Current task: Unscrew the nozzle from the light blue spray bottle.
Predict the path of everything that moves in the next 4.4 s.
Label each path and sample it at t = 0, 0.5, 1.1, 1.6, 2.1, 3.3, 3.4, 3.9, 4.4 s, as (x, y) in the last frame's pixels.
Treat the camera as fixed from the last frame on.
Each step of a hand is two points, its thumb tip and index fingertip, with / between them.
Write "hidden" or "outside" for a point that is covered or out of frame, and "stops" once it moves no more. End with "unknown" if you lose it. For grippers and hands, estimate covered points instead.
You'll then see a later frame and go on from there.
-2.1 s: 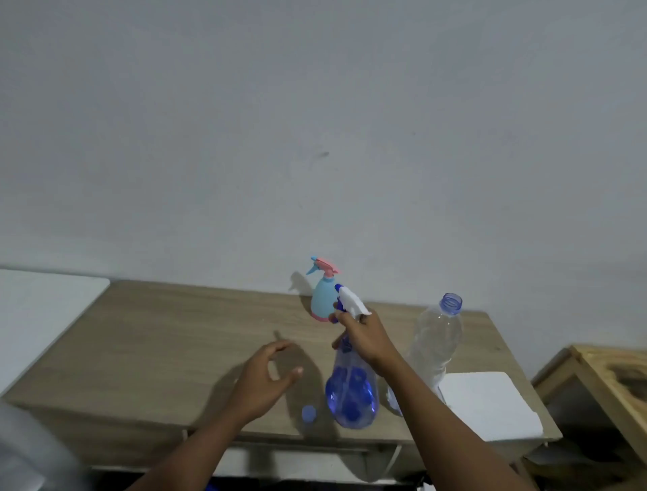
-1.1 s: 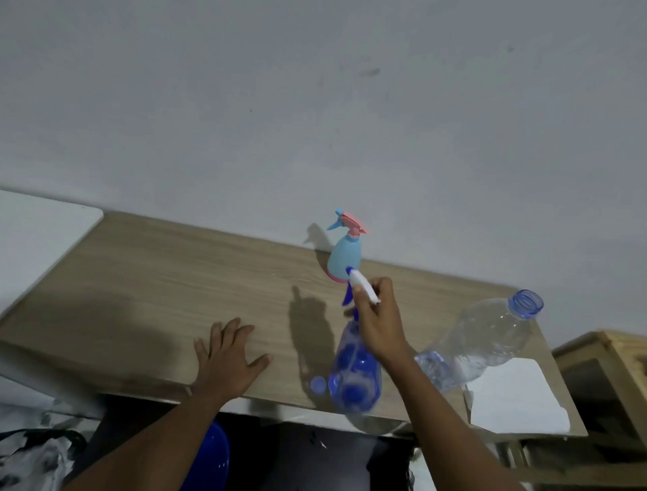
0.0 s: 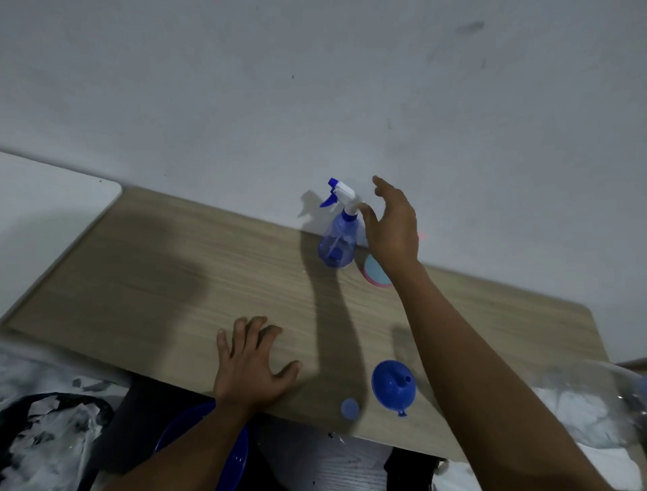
light blue bottle with pink base: (375, 269) (375, 269) (388, 266) (414, 305) (450, 359) (462, 395) (462, 393) (458, 383) (453, 368)
pink and blue spray nozzle: (409, 231) (409, 231) (404, 226) (473, 226) outside hidden hidden hidden hidden
left hand: (298, 363)/(280, 331) (363, 302)/(358, 275) (381, 286)/(381, 246) (418, 329)/(410, 268) (474, 416)/(462, 308) outside/(478, 333) outside/(476, 332) (482, 482)/(475, 323) (485, 469)/(459, 305)
right hand: (367, 205)/(377, 179) (423, 253)/(429, 239) (419, 236)/(411, 238) (470, 231)/(449, 242) (516, 277)/(495, 272) (535, 309)/(550, 305) (541, 306)/(548, 302) (547, 301)/(541, 278) (537, 283)/(526, 268)

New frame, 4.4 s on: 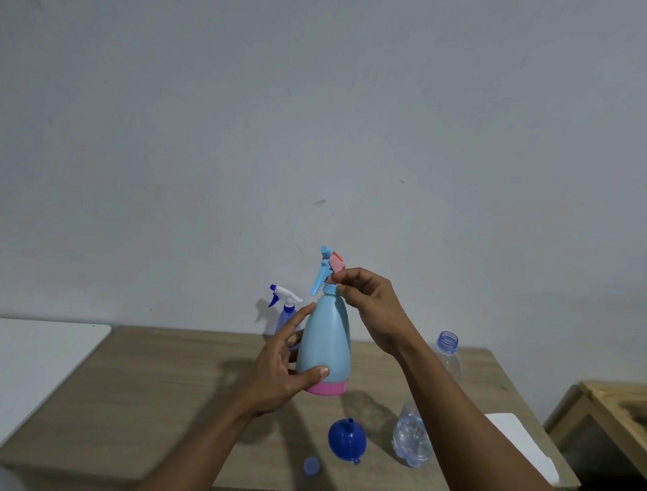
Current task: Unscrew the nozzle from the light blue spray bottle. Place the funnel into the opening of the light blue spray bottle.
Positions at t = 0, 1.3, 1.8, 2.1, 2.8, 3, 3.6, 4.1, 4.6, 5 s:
light blue bottle with pink base: (326, 342) (286, 396) (285, 408) (286, 408) (291, 405) (291, 407) (292, 410) stops
pink and blue spray nozzle: (334, 262) (350, 336) (351, 372) (350, 376) (353, 382) stops
blue plastic funnel: (347, 438) (347, 438) (347, 438) (347, 438) (347, 435) (344, 436) (322, 360) (304, 367) (295, 374) (295, 374)
left hand: (334, 371)/(314, 306) (292, 421)/(282, 380) (288, 434)/(278, 393) (283, 424)/(270, 397) (290, 415)/(283, 384) (293, 415)/(284, 386) (289, 420)/(280, 395) (290, 417)/(275, 405) (286, 410)/(266, 378) (303, 400)/(280, 360)
right hand: (337, 287)/(330, 281) (361, 349)/(358, 347) (360, 377)/(362, 377) (363, 379)/(364, 379) (358, 468)/(352, 466) (361, 462)/(354, 460) (347, 362)/(338, 359) (328, 370)/(319, 369) (336, 375)/(331, 374) (423, 408)/(448, 404)

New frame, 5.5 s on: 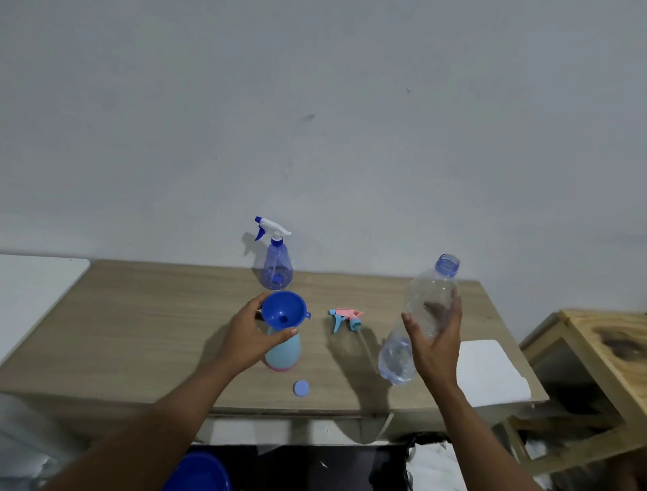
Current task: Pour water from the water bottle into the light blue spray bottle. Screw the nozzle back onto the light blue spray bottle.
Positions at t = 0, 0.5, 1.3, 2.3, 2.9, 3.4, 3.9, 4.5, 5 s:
blue plastic funnel: (283, 310) (283, 310) (283, 310) (283, 310) (283, 310) (283, 310) (282, 310) (320, 288) (330, 353)
clear plastic water bottle: (420, 319) (375, 342) (373, 338) (379, 348) (409, 327) stops
left hand: (296, 333)/(280, 301) (295, 330)/(277, 297) (296, 327)/(278, 296) (295, 329)/(278, 299) (295, 331)/(280, 301) (296, 331)/(280, 301) (295, 331)/(276, 298) (279, 348)/(270, 320) (280, 345)/(275, 319)
right hand: (401, 312)/(449, 285) (344, 338)/(345, 272) (341, 340)/(331, 283) (349, 343)/(349, 283) (399, 326)/(438, 287) (375, 367)/(381, 368) (308, 305)/(301, 315) (340, 297)/(335, 303) (340, 366)/(336, 366)

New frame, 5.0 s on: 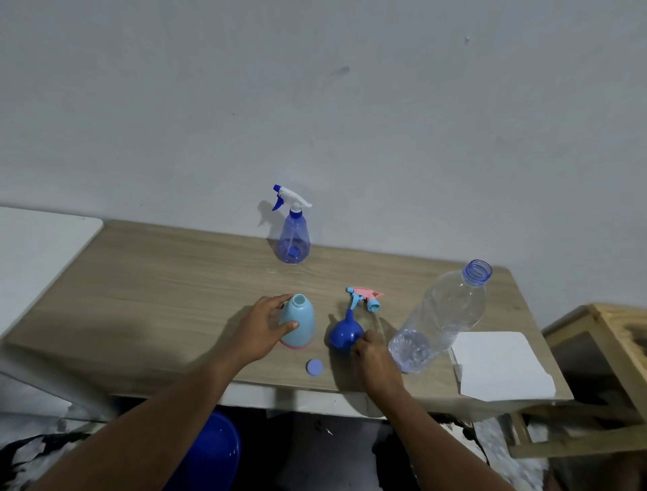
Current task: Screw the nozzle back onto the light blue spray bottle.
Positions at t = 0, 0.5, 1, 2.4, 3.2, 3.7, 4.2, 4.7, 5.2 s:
light blue bottle with pink base: (296, 321) (296, 320) (296, 317) (322, 311) (333, 313) (343, 300) stops
pink and blue spray nozzle: (364, 295) (364, 295) (361, 289) (343, 228) (350, 219) (360, 199) (371, 194) stops
left hand: (296, 326)/(291, 297) (297, 335)/(290, 300) (299, 338)/(293, 299) (327, 321)/(320, 278) (339, 322)/(339, 287) (345, 310)/(346, 271) (345, 307)/(346, 259) stops
right hand: (357, 350)/(352, 349) (372, 331)/(364, 332) (361, 297)/(379, 288) (343, 249)/(345, 217) (361, 247)/(346, 238) (374, 236)/(358, 214) (377, 236)/(364, 212) stops

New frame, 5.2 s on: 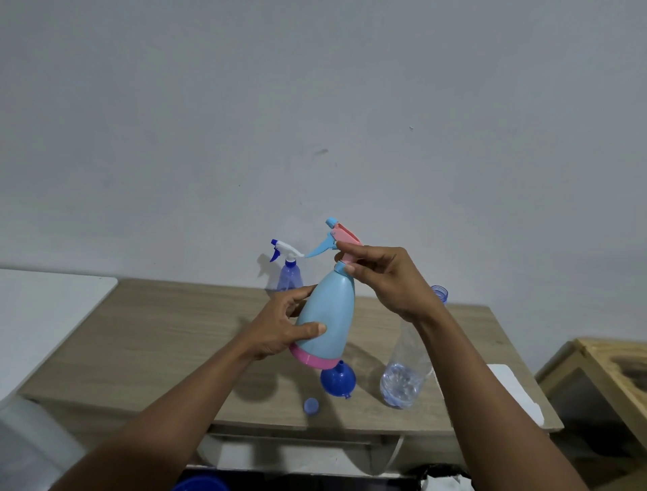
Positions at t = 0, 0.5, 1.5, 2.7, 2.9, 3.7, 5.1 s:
light blue bottle with pink base: (327, 318) (324, 320) (323, 321) (334, 341) (354, 389) (354, 411) (319, 292)
pink and blue spray nozzle: (344, 236) (343, 239) (344, 241) (360, 273) (346, 313) (355, 332) (318, 260)
left hand: (327, 323)/(328, 289) (327, 325)/(326, 290) (326, 327)/(323, 288) (322, 346)/(317, 322) (285, 365)/(271, 349) (272, 395)/(239, 354) (275, 385)/(242, 352)
right hand: (347, 267)/(338, 245) (345, 272)/(334, 249) (342, 270)/(329, 249) (344, 279)/(339, 273) (338, 318)/(330, 327) (349, 327)/(354, 336) (336, 297)/(348, 282)

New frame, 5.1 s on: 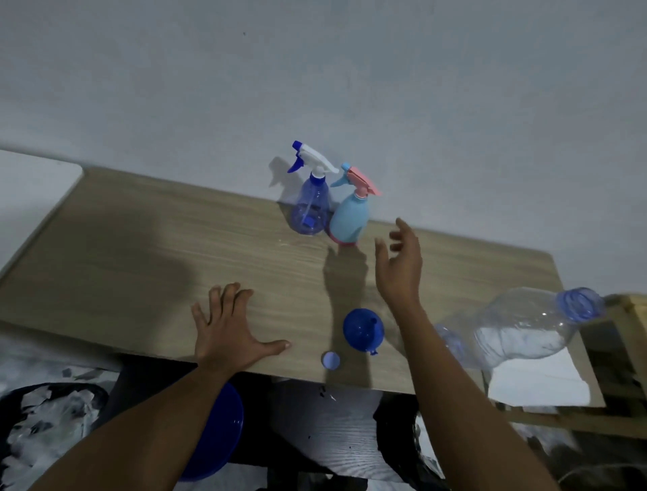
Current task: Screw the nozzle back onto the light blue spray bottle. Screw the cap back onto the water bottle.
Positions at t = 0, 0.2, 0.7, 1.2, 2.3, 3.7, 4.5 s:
clear plastic water bottle: (511, 328) (511, 328) (511, 328) (511, 328) (519, 353) (527, 358) (535, 363)
small blue bottle cap: (331, 359) (331, 359) (331, 359) (359, 382) (602, 297) (579, 299) (580, 298)
left hand: (290, 343)/(250, 291) (290, 343)/(250, 291) (296, 364)/(281, 322) (301, 370)/(291, 334) (555, 359)/(524, 299) (550, 356)/(536, 302) (547, 359)/(556, 317)
right hand: (380, 242)/(399, 222) (395, 324)/(400, 301) (354, 380)/(349, 365) (361, 392)/(356, 376) (628, 317)/(608, 281) (602, 311)/(580, 287) (585, 317)/(582, 296)

